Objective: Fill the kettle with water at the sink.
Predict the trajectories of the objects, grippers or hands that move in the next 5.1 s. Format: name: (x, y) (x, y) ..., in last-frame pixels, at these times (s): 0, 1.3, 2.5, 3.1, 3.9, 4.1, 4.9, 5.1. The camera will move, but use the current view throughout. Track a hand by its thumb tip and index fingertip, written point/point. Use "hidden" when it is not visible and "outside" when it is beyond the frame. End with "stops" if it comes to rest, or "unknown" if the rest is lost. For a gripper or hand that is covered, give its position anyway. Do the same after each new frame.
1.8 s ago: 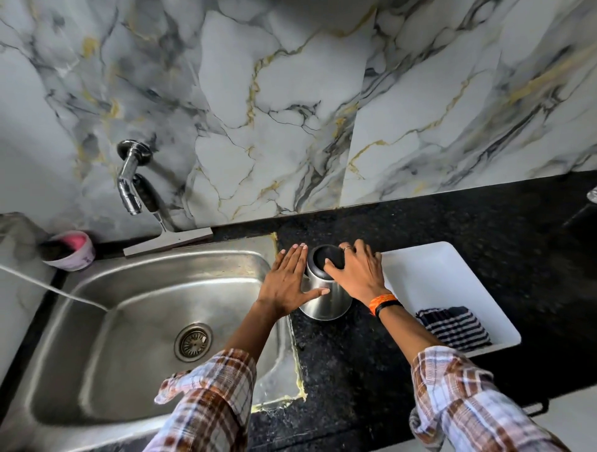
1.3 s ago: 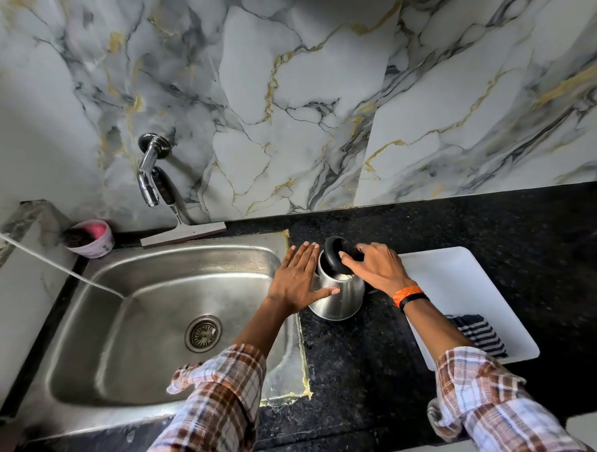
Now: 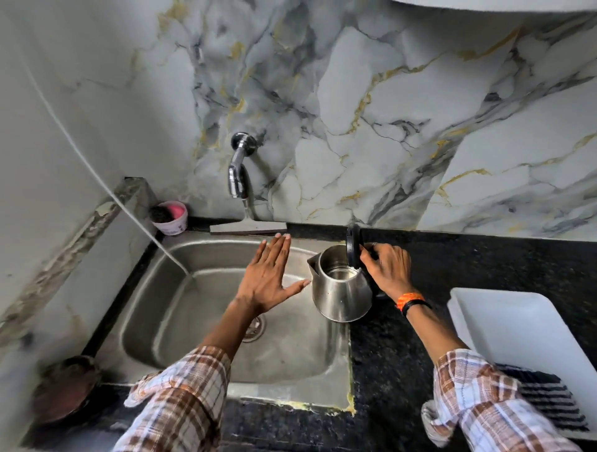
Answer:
steel kettle with black hinged lid: (341, 284) (238, 236) (234, 235) (237, 237) (234, 234) (236, 235) (244, 234) (246, 233)
left hand: (307, 279)/(285, 237) (235, 191)/(244, 194) (238, 188)/(239, 186) (239, 188)/(240, 189) (239, 186)/(239, 188) (239, 187)/(239, 189) (240, 190)/(239, 190) (240, 191)/(238, 196)
right hand: (357, 248)/(365, 256) (261, 202)/(269, 216) (257, 202)/(265, 217) (258, 203)/(264, 215) (257, 201)/(264, 215) (258, 201)/(265, 216) (265, 199)/(271, 212) (271, 199)/(277, 215)

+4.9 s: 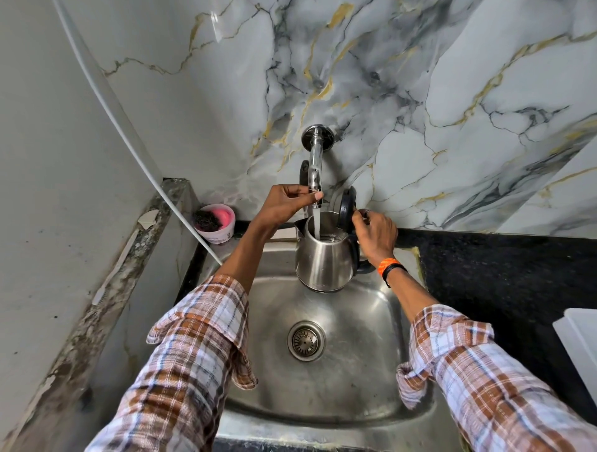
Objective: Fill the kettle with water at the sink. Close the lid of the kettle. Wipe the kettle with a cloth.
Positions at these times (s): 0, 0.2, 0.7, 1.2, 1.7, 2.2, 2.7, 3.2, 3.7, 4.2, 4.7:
steel kettle with black hinged lid: (326, 253) (330, 252) (342, 252) (359, 268) (419, 294) (515, 330) (526, 340) (522, 340) (522, 333) stops
left hand: (320, 198)/(318, 197) (318, 198)/(312, 203) (329, 193)/(310, 199) (325, 228)/(312, 224) (411, 276)/(404, 263) (514, 342)/(502, 302) (538, 352)/(514, 307) (542, 353)/(515, 309) (549, 358)/(494, 298) outside outside
right hand: (355, 210)/(354, 223) (360, 209)/(364, 228) (371, 209)/(377, 231) (394, 224)/(401, 246) (474, 257)/(463, 267) (596, 302)/(583, 314) outside/(570, 307) (546, 319)/(549, 298) (565, 324)/(570, 292) outside outside

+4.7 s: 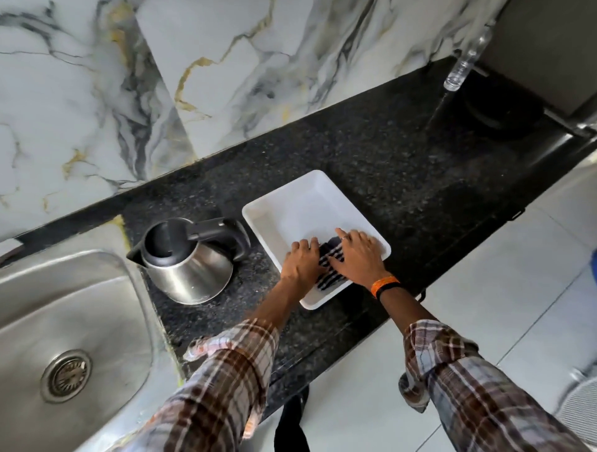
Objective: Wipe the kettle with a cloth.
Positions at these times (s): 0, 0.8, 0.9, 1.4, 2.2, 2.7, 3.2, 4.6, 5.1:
dark blue and white checked cloth: (331, 262) (233, 295) (211, 301) (178, 275) (192, 288) (179, 281) (181, 284) (154, 264) (155, 250)
left hand: (323, 266)/(312, 238) (184, 297)/(186, 279) (181, 311)/(166, 287) (160, 299)/(140, 266) (179, 279)/(148, 282) (166, 279)/(138, 272) (171, 283)/(143, 285) (141, 277)/(142, 260) (124, 255)/(149, 238)
right hand: (329, 258)/(340, 228) (202, 290)/(208, 279) (176, 296)/(179, 285) (165, 230)/(167, 225) (166, 226)/(169, 213) (166, 227)/(169, 213) (164, 229)/(171, 213) (162, 239)/(152, 217) (162, 239)/(151, 218)

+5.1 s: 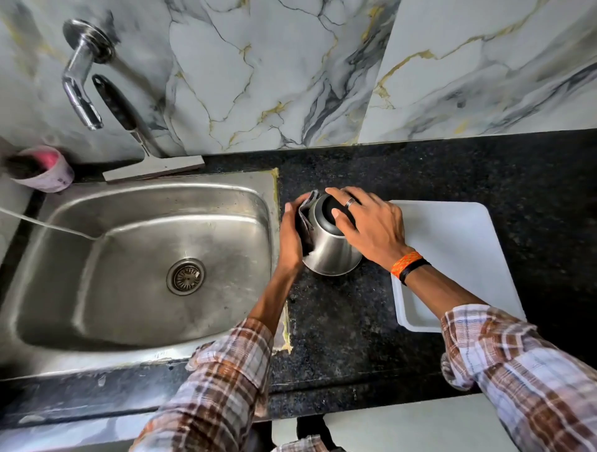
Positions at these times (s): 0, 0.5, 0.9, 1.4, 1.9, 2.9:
dark blue and white checked cloth: (306, 212) (301, 221) (301, 236) (336, 272) (333, 277) (452, 299)
left hand: (293, 207)/(313, 201) (304, 188)/(332, 197) (292, 224)/(312, 215) (345, 278)/(309, 267) (325, 281)/(305, 269) (429, 292)/(423, 276)
right hand: (337, 209)/(332, 186) (338, 211)/(332, 187) (337, 209)/(334, 185) (336, 210)/(333, 186) (367, 269)/(368, 255) (471, 299)/(472, 282)

